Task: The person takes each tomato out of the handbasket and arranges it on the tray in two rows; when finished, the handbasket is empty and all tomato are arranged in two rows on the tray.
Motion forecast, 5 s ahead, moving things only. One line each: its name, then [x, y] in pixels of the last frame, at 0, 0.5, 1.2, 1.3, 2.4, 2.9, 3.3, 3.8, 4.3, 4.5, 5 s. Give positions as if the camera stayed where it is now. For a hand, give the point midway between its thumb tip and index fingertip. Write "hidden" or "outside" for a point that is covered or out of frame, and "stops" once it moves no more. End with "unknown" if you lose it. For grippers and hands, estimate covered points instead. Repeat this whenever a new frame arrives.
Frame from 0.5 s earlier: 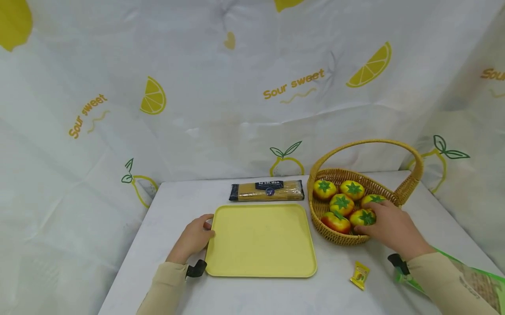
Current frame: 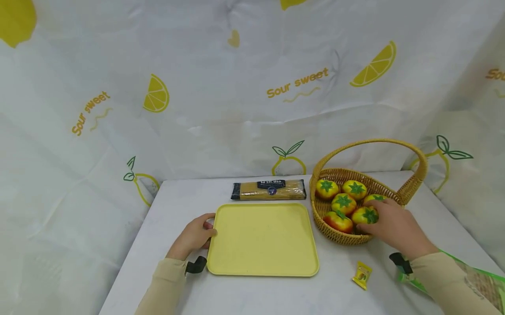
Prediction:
yellow-red tomato: [365, 217] [361, 208] [307, 206] [297, 209] [234, 217] [232, 218] stops
right hand: [370, 217] [365, 207] [306, 205] [296, 208] [234, 216] [232, 217] [233, 218] [252, 216] [323, 211] [355, 207] [378, 205]

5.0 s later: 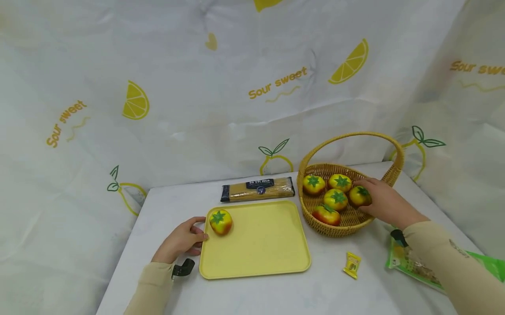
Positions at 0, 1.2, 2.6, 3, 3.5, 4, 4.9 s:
yellow-red tomato: [360, 196] [356, 196] [303, 206] [272, 213] [253, 215] [251, 216] [250, 219]
right hand: [363, 197] [363, 196] [302, 205] [272, 213] [253, 213] [250, 215] [250, 217]

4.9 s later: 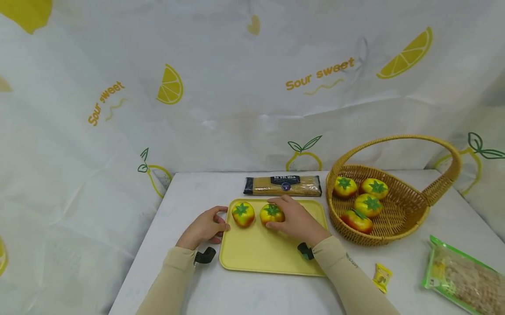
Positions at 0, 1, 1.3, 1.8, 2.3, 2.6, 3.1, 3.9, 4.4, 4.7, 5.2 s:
yellow-red tomato: [357, 221] [357, 221] [357, 221] [356, 219] [356, 218] [356, 217] [353, 209] [322, 209] [305, 211] [302, 215] [301, 217]
right hand: [273, 214] [321, 212] [355, 211] [362, 218] [361, 218] [361, 217] [359, 206] [327, 206] [311, 210] [307, 213] [307, 215]

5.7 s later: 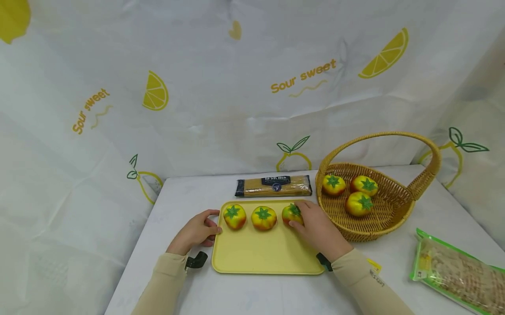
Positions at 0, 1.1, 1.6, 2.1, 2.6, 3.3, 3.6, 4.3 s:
yellow-red tomato: [359, 205] [359, 205] [361, 205] [361, 205] [360, 204] [353, 205] [347, 205] [306, 214]
right hand: [299, 213] [319, 212] [364, 205] [364, 204] [364, 203] [355, 205] [348, 204] [307, 215]

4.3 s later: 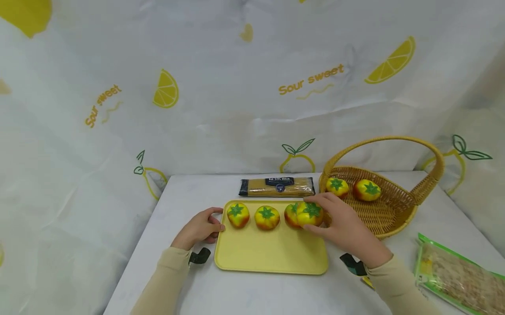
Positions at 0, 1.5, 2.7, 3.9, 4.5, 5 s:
yellow-red tomato: [310, 214] [236, 245] stops
right hand: [311, 215] [235, 245] [234, 245] [315, 217] [376, 193] [375, 192]

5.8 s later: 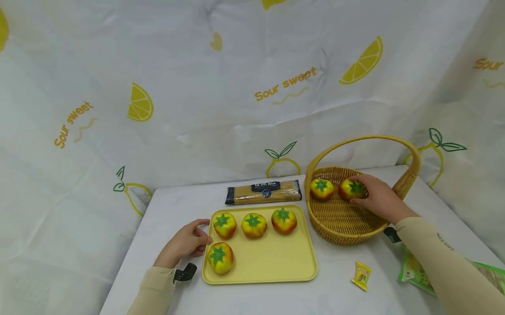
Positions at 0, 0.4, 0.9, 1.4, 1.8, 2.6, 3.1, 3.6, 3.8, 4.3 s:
yellow-red tomato: [352, 190] [352, 191] [355, 193] [346, 201] [316, 216] [260, 245] [255, 254] stops
right hand: [357, 190] [356, 190] [358, 192] [350, 201] [320, 216] [264, 246] [259, 254] stops

